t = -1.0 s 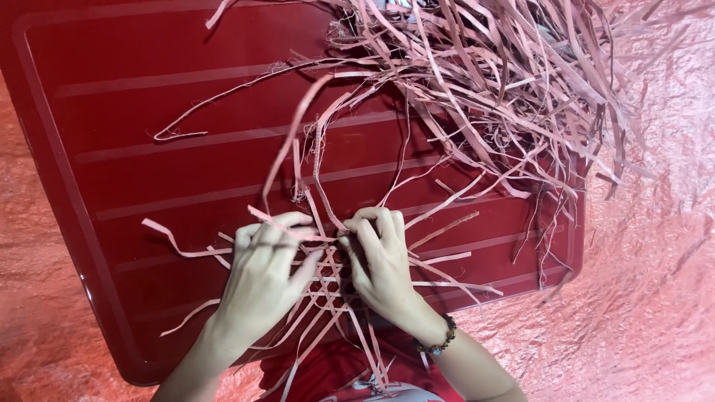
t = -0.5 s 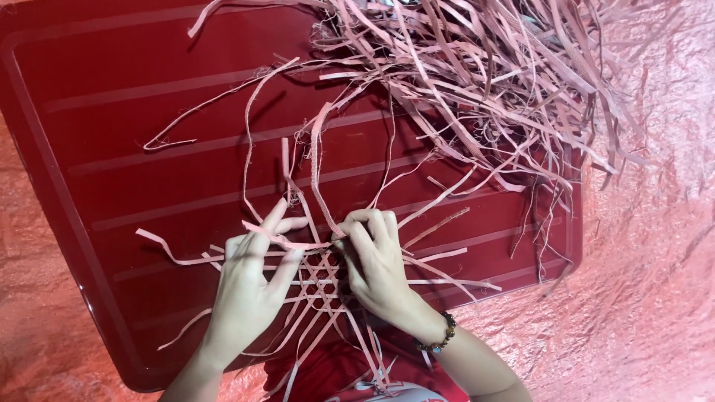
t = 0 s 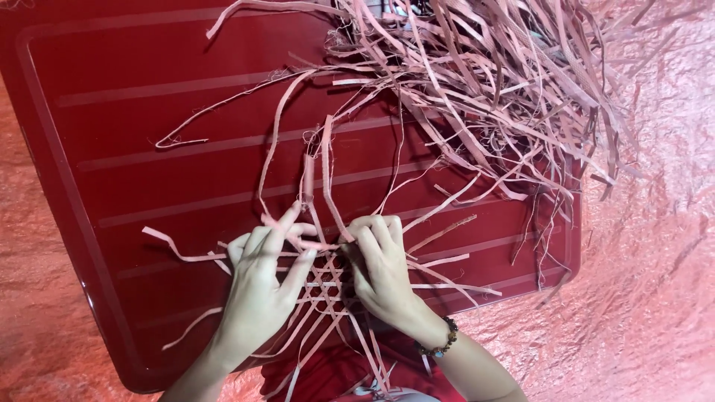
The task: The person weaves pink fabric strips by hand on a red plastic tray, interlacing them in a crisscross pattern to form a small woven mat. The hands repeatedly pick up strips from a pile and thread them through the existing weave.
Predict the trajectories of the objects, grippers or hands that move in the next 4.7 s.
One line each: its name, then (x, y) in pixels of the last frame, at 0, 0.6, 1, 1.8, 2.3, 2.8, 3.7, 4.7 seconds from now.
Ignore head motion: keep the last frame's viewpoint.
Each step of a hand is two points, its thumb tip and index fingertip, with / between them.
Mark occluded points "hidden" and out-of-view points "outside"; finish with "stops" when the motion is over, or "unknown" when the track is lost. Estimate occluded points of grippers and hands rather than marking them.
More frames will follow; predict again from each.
pink woven strip mat: (326, 281) (333, 284) (327, 282) (327, 281) (335, 280) (331, 270) (335, 264) (346, 269)
left hand: (313, 253)/(300, 206) (321, 245)/(325, 262) (318, 234)/(319, 225) (319, 237)/(319, 239) (328, 245)/(330, 247) (322, 229)/(321, 223) (314, 224)/(310, 227) (342, 239)/(344, 231)
right hand: (353, 242)/(345, 239) (352, 238)/(348, 236) (343, 240)/(343, 231) (334, 245)/(337, 233) (339, 242)/(337, 232) (354, 232)/(344, 221) (368, 219)/(362, 222) (368, 228)/(367, 224)

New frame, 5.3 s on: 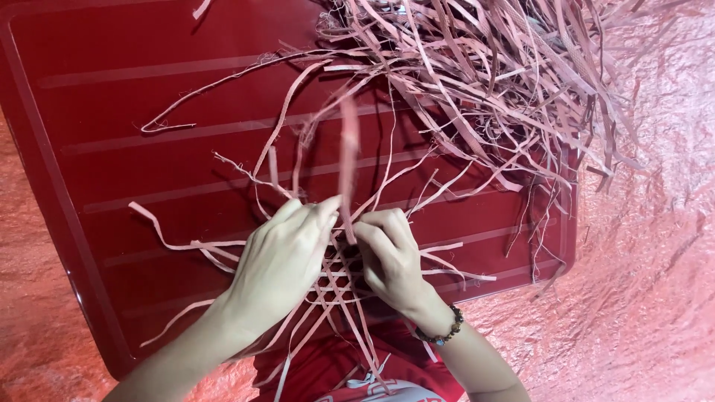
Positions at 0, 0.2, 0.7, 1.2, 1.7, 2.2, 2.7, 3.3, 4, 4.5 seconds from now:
left hand: (327, 220)/(340, 201) (343, 227)/(358, 215) (338, 229)/(343, 225) (347, 238)/(346, 239) (361, 265)/(365, 257) (346, 235)/(362, 231) (321, 242)/(328, 222) (318, 240)/(331, 222) (315, 239)/(328, 217) (318, 225)/(334, 214)
right hand: (359, 231)/(351, 235) (363, 236)/(345, 238) (359, 230)/(348, 234) (357, 232)/(353, 231) (361, 237)/(352, 227) (357, 228)/(362, 209) (370, 227)/(368, 221) (370, 225)/(364, 219) (375, 228)/(386, 232) (374, 224)/(385, 228)

